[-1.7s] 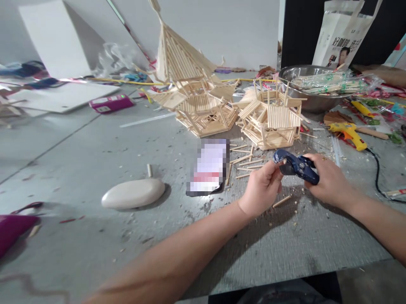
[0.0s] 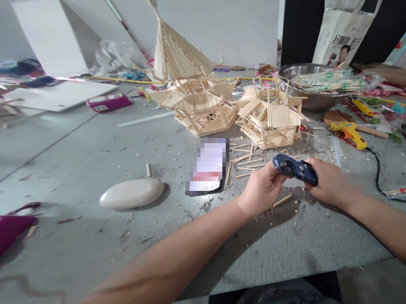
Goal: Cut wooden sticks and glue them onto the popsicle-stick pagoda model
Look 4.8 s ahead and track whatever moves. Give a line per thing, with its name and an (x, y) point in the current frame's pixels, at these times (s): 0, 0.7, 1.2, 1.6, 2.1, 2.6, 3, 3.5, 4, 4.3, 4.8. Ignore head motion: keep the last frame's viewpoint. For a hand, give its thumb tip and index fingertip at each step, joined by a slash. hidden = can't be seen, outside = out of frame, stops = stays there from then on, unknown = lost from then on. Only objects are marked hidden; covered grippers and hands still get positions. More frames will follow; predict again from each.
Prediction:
blue cutting pliers: (297, 169) (298, 169) (296, 167) (296, 168) (299, 161) (296, 166) stops
right hand: (308, 180)/(302, 165) (308, 180)/(305, 172) (308, 178)/(304, 167) (308, 178)/(307, 173) (309, 173)/(305, 155) (307, 178)/(301, 161) (307, 179)/(303, 166) (307, 179)/(306, 171) stops

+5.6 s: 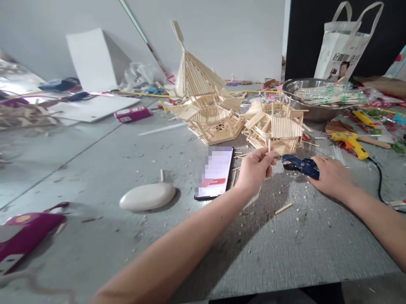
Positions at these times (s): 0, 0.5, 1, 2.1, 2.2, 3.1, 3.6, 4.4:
short wooden stick: (270, 147) (269, 131) (271, 129) (270, 130) (268, 128) (263, 131) stops
left hand: (276, 153)/(275, 154) (273, 133)/(268, 143) (273, 130)/(270, 141) (272, 129)/(271, 140) (270, 127)/(271, 139) (269, 133)/(271, 140) stops
right hand: (309, 175)/(312, 163) (308, 175)/(311, 162) (309, 176)/(310, 162) (309, 176)/(309, 162) (309, 177)/(309, 162) (309, 177)/(309, 162) (309, 177)/(309, 162) (302, 179)/(309, 163)

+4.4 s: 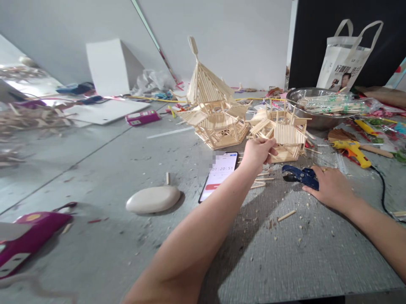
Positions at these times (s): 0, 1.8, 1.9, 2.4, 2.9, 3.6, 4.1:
yellow hot glue gun: (351, 150) (358, 135) (359, 133) (340, 162) (332, 128) (293, 115) (293, 116)
short wooden stick: (267, 139) (289, 165) (289, 165) (286, 164) (289, 167) stops
left hand: (275, 139)/(276, 146) (283, 174)/(284, 179) (283, 173)/(283, 180) (283, 172)/(281, 179) (284, 175)/(284, 181) (285, 174)/(285, 179) (286, 173)/(286, 178)
right hand: (305, 186)/(311, 170) (360, 144)/(359, 140) (354, 147)/(355, 140) (327, 177)/(323, 173) (324, 141)/(330, 147) (290, 128)/(305, 127) (292, 129)/(305, 128)

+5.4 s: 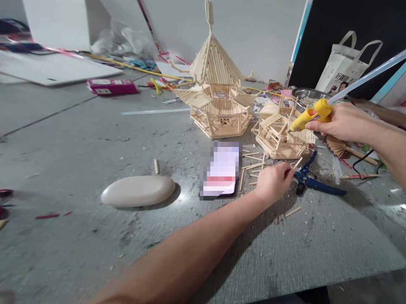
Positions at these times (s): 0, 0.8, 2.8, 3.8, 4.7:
yellow hot glue gun: (313, 115) (313, 113) (344, 151) (343, 151) (358, 143)
short wooden stick: (296, 165) (297, 165) (296, 159) (296, 158) (288, 148)
left hand: (293, 170)/(290, 175) (293, 171)/(290, 175) (293, 166)/(291, 173) (294, 166)/(292, 173) (289, 155)/(289, 165)
right hand: (304, 127)/(319, 129) (305, 125)/(319, 128) (340, 157)/(341, 169) (337, 156)/(343, 171) (357, 145)/(350, 150)

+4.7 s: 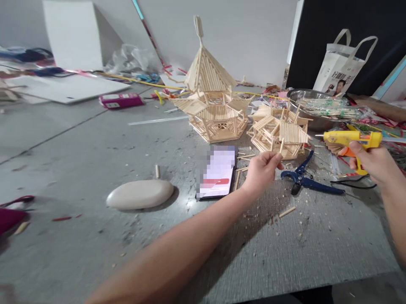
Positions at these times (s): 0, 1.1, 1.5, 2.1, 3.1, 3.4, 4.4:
yellow hot glue gun: (352, 140) (344, 155) (343, 155) (343, 155) (343, 155) (342, 155) (344, 152)
short wooden stick: (280, 149) (269, 135) (269, 134) (268, 135) (267, 135) (267, 135) hidden
left hand: (281, 155)/(282, 165) (277, 139)/(279, 147) (277, 138)/(279, 145) (277, 137)/(278, 146) (276, 139)/(281, 145) (276, 140)/(280, 146) (291, 166)/(285, 178)
right hand: (350, 142)/(345, 148) (343, 150)/(342, 157) (343, 149)/(341, 158) (342, 151)/(341, 157) (342, 152)/(342, 158) (342, 152)/(341, 159) (344, 148)/(341, 156)

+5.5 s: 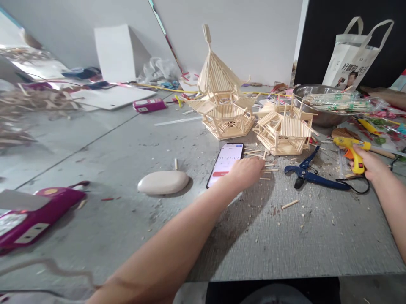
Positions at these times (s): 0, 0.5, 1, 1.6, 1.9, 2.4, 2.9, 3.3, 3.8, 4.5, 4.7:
yellow hot glue gun: (352, 148) (353, 147) (358, 145) (373, 142) (362, 123) (368, 125) (355, 140) (353, 141) (351, 141) stops
short wooden stick: hidden (264, 155) (279, 154) (284, 154) (288, 157) (284, 155) (279, 138) (270, 166) stops
short wooden stick: (290, 204) (290, 204) (290, 204) (290, 204) (290, 204) (290, 204) (290, 204) (290, 204) (290, 204) (291, 193) (277, 139)
left hand: (262, 170)/(261, 173) (262, 168)/(262, 172) (277, 164)/(273, 166) (283, 164)/(278, 166) (285, 168)/(281, 170) (281, 165)/(278, 167) (277, 140)/(276, 145) (265, 162)/(262, 166) (280, 201)/(280, 202) (287, 196)/(287, 199) (280, 149)/(277, 155)
right hand: (351, 146)/(350, 151) (351, 145)/(353, 149) (350, 153)/(346, 149) (363, 151)/(359, 150) (345, 137)/(344, 134) (354, 129)/(355, 128) (347, 141)/(349, 141) (347, 142)/(349, 140) (344, 141)/(348, 142) (342, 143)/(347, 144) (342, 143)/(346, 145)

